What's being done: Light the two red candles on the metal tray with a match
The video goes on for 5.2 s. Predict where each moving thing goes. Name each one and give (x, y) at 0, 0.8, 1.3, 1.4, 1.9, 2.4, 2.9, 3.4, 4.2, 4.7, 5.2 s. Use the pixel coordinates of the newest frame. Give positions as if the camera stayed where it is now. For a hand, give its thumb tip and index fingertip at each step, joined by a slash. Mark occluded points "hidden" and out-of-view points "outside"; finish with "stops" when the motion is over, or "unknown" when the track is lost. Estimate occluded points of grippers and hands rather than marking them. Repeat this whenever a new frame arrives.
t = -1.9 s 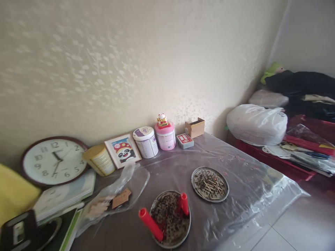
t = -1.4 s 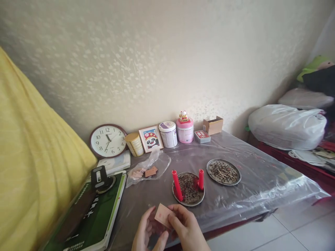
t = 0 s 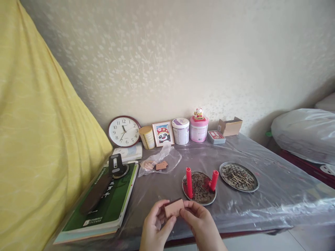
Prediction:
small brown matchbox with red characters: (174, 208) (175, 203) (175, 204) (175, 205) (177, 203) (174, 207) (174, 217) (171, 226) (174, 223) (186, 219) (175, 210)
wooden matchstick: hidden hidden hidden hidden hidden hidden hidden hidden (173, 222) (191, 204) (189, 208)
left hand: (173, 215)/(169, 203) (165, 210)/(164, 200) (164, 210)/(162, 200) (163, 211)/(162, 201) (160, 210)/(157, 196) (169, 218)/(167, 201) (178, 228)/(181, 209) (183, 231)/(185, 213) (183, 231)/(184, 213) (184, 230)/(180, 211) (172, 216)/(171, 204)
right hand: (180, 209)/(179, 205) (183, 206)/(184, 197) (182, 208)/(183, 196) (181, 211)/(183, 197) (184, 209)/(185, 194) (182, 212)/(182, 195) (181, 218)/(175, 221) (180, 217)/(175, 220) (181, 218)/(176, 223) (191, 196)/(189, 201) (190, 196)/(190, 206)

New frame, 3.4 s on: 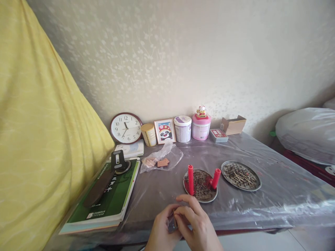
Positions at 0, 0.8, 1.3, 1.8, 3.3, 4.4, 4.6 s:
small brown matchbox with red characters: (172, 222) (175, 219) (187, 216) (176, 207) (173, 212) (178, 213) (174, 206)
wooden matchstick: hidden (174, 217) (192, 201) (190, 204) (182, 216) (186, 217) (191, 207)
left hand: (184, 227)/(186, 210) (184, 226)/(185, 210) (185, 226)/(182, 207) (173, 212)/(172, 200) (170, 205)/(176, 204) (178, 218)/(181, 210) (171, 209)/(179, 207)
right hand: (181, 213)/(176, 216) (182, 214)/(177, 218) (193, 193)/(190, 198) (191, 193)/(191, 202) (181, 207)/(181, 214) (184, 205)/(185, 213) (189, 196)/(190, 206)

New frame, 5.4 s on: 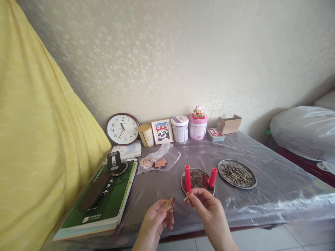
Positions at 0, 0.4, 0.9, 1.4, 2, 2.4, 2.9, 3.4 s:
small brown matchbox with red characters: (169, 204) (170, 205) (170, 205) (170, 206) (154, 196) (145, 193) (141, 191) (141, 190)
wooden matchstick: (187, 197) (186, 197) (185, 198) (180, 204) (183, 195) (185, 193) stops
left hand: (165, 207)/(172, 207) (166, 209)/(173, 207) (166, 209)/(173, 206) (168, 209)/(174, 204) (149, 199)/(157, 193) (140, 193)/(148, 188) (136, 191)/(144, 191) (136, 189)/(144, 189)
right hand: (189, 193)/(190, 194) (189, 194)/(190, 198) (188, 196)/(188, 200) (187, 206)/(185, 209) (188, 194)/(186, 198) (191, 190)/(190, 196) (192, 190)/(191, 200) (193, 188)/(191, 197)

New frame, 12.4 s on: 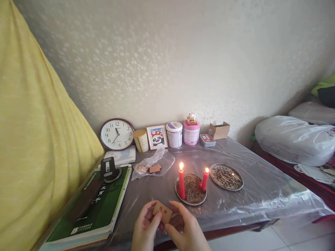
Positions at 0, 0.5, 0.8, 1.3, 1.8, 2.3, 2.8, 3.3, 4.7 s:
small brown matchbox with red characters: (163, 213) (164, 215) (164, 214) (163, 213) (165, 213) (162, 210) (159, 215) (160, 217) (169, 218)
left hand: (161, 211)/(157, 203) (163, 212)/(158, 213) (160, 209)/(158, 213) (159, 207)/(158, 212) (169, 218)/(165, 206) (165, 214)/(160, 202) (165, 210)/(161, 206) (166, 213)/(163, 209) (171, 220)/(169, 209)
right hand: (166, 226)/(167, 204) (173, 229)/(165, 209) (174, 228)/(167, 208) (171, 218)/(168, 208) (172, 208)/(170, 208) (179, 203)/(176, 200) (177, 216)/(171, 218) (177, 212)/(173, 219) (177, 203)/(176, 211)

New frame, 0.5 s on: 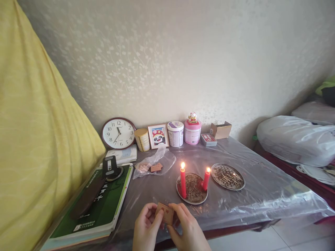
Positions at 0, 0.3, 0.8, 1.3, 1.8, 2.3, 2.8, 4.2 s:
left hand: (164, 210)/(160, 211) (161, 207)/(160, 212) (160, 205)/(160, 210) (171, 216)/(167, 204) (166, 212)/(161, 201) (166, 209)/(163, 205) (168, 211)/(164, 207) (173, 219)/(170, 208)
right hand: (174, 228)/(167, 207) (175, 227)/(168, 207) (172, 216)/(169, 206) (174, 207)/(171, 206) (180, 202)/(177, 199) (178, 215)/(172, 217) (178, 210)/(175, 217) (178, 202)/(177, 210)

